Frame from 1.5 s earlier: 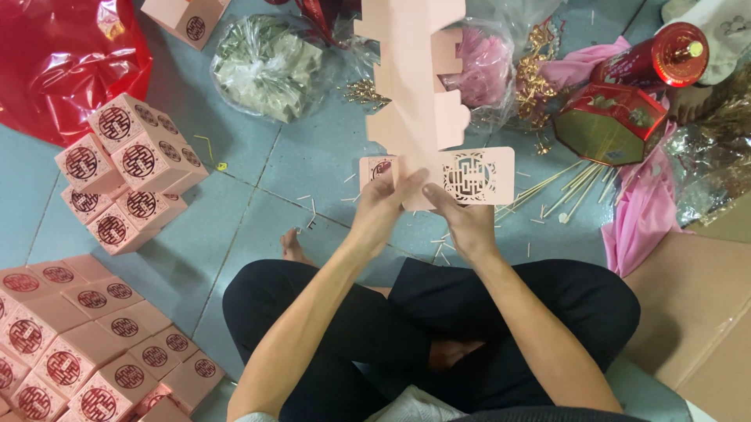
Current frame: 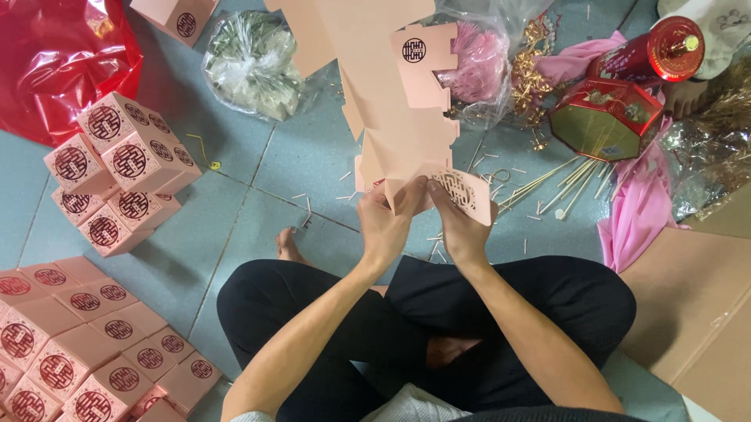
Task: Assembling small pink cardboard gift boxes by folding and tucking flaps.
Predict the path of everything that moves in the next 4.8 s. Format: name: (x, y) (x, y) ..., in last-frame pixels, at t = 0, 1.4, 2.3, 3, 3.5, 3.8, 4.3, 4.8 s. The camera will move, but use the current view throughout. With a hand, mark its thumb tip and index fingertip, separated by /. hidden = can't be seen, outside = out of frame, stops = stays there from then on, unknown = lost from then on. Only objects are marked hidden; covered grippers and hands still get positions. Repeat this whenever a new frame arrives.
pink cardboard gift box with cut-out lid: (397, 117) (383, 121) (381, 117) (366, 118) (360, 117) (343, 118) (403, 121) (411, 118)
left hand: (423, 180)/(421, 198) (423, 179)/(419, 193) (416, 183)/(412, 196) (421, 183)/(406, 196) (410, 195)/(409, 191) (407, 189)/(401, 181) (427, 207)/(427, 191) (430, 219)/(429, 196)
right hand: (424, 187)/(438, 176) (424, 187)/(434, 170) (430, 187)/(435, 179) (426, 191)/(422, 163) (428, 213)/(423, 160) (424, 196)/(426, 159) (444, 173)/(439, 167) (438, 179)/(438, 181)

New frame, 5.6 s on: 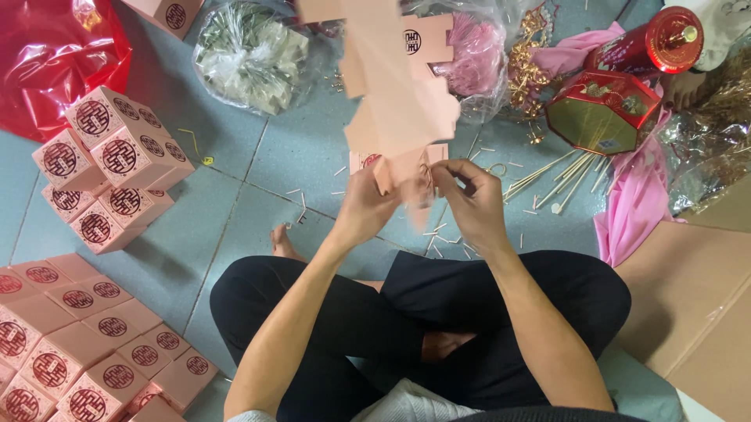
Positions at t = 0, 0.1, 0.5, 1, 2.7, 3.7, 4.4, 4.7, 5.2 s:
pink cardboard gift box with cut-out lid: (393, 105) (385, 105) (382, 106) (377, 105) (419, 104) (366, 105) stops
left hand: (408, 198)/(408, 179) (402, 191)/(401, 174) (407, 193)/(402, 177) (409, 187)/(401, 173) (434, 204)/(421, 202) (411, 165)/(397, 145) (428, 173)/(404, 153) (437, 174)/(410, 173) (425, 167)/(405, 150)
right hand: (435, 173)/(432, 174) (434, 176)/(431, 175) (430, 177)/(429, 182) (428, 177)/(427, 184) (607, 414)/(607, 400) (429, 185)/(426, 180) (436, 180)/(438, 175) (443, 173)/(445, 169) (416, 188)/(417, 184)

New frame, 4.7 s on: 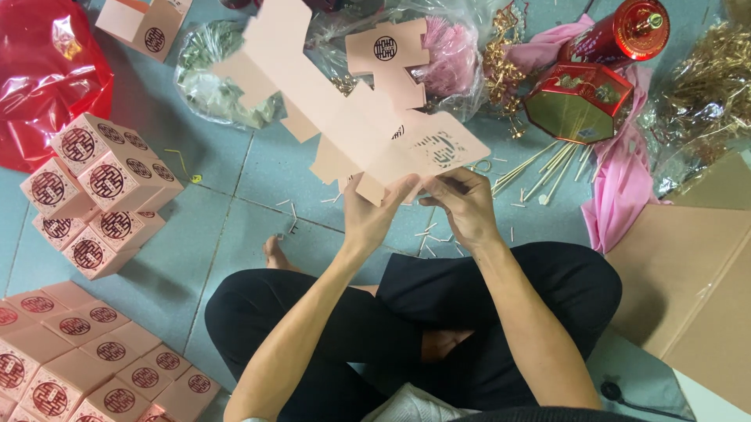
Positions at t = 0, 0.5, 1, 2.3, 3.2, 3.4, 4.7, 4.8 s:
pink cardboard gift box with cut-out lid: (346, 121) (344, 123) (389, 128) (435, 156) (408, 178) (406, 199) (419, 183) (420, 175)
left hand: (421, 182)/(397, 182) (409, 175)/(390, 161) (411, 206)/(403, 202) (371, 176)/(370, 173) (383, 197)/(385, 179) (390, 212)/(393, 168) (330, 149)/(365, 151) (311, 144)/(358, 140)
right hand: (428, 179)/(430, 176) (403, 196)/(404, 192) (463, 194)/(458, 168) (448, 162)/(451, 158) (428, 172)/(427, 165) (429, 180)/(438, 163) (466, 158)/(488, 146) (476, 159)/(504, 142)

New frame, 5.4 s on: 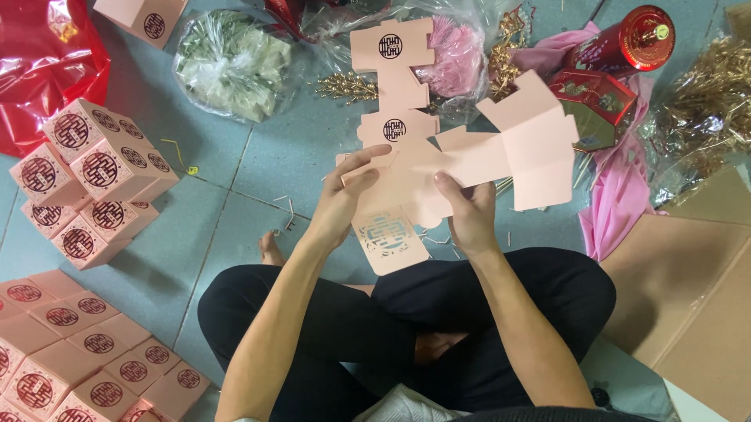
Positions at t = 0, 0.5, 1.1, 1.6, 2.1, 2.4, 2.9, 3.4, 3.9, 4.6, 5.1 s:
pink cardboard gift box with cut-out lid: (437, 173) (434, 178) (453, 171) (478, 201) (474, 186) (474, 168) (466, 169) (447, 176) (457, 156) (442, 162) (441, 183)
left hand: (374, 174)/(383, 148) (372, 182)/(388, 153) (384, 188)/(392, 140) (430, 247)/(438, 188) (434, 263)/(439, 188) (417, 253)/(451, 201) (434, 266)/(449, 206) (437, 227)/(408, 165) (429, 243)/(427, 182) (419, 215)/(413, 172) (439, 213)/(435, 178)
right hand: (440, 181)/(448, 164) (433, 186)/(447, 156) (435, 175)/(433, 183) (456, 196)/(452, 182) (475, 178)/(458, 143) (485, 155)/(485, 139) (483, 182)/(458, 136) (444, 211)/(438, 149) (481, 182)/(470, 145) (456, 193)/(450, 168) (453, 186)/(451, 180)

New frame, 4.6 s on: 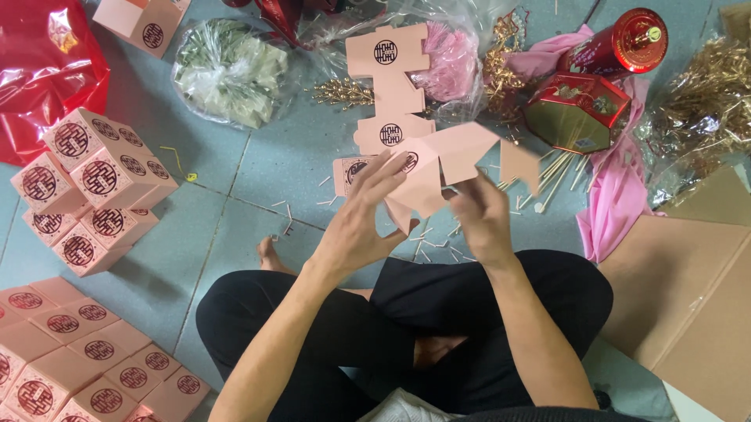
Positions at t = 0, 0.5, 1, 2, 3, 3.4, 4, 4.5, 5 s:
pink cardboard gift box with cut-out lid: (437, 164) (436, 185) (411, 140) (426, 190) (421, 214) (424, 214) (417, 210) (404, 203) (403, 207)
left hand: (415, 217)/(407, 174) (435, 215)/(429, 180) (417, 202)/(384, 160) (432, 266)/(412, 164) (386, 259)/(399, 194) (426, 267)/(423, 209) (422, 252)/(412, 202) (409, 240)/(398, 188) (412, 248)/(399, 194)
right hand: (451, 195)/(445, 170) (448, 187)/(446, 181) (474, 173)/(559, 153) (445, 207)/(444, 183) (501, 254)/(464, 217) (446, 263)/(447, 206) (431, 272)/(439, 199) (427, 251)/(449, 211) (418, 260)/(442, 211)

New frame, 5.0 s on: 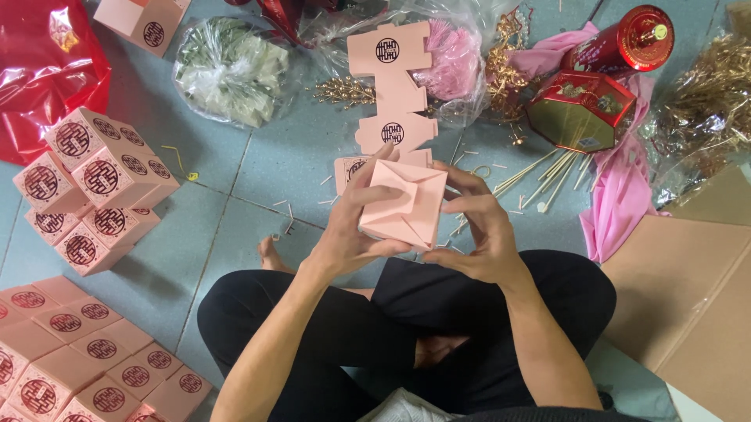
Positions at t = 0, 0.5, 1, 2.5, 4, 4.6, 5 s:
left hand: (413, 247)/(400, 193) (413, 260)/(406, 207) (413, 262)/(406, 213) (409, 225)/(394, 184) (406, 214)/(412, 182) (398, 209)/(405, 179) (397, 186)/(396, 165)
right hand: (419, 258)/(444, 210) (438, 261)/(441, 216) (448, 261)/(446, 215) (427, 233)/(435, 212) (440, 211)/(435, 212) (437, 221)/(433, 200) (425, 208)/(425, 189)

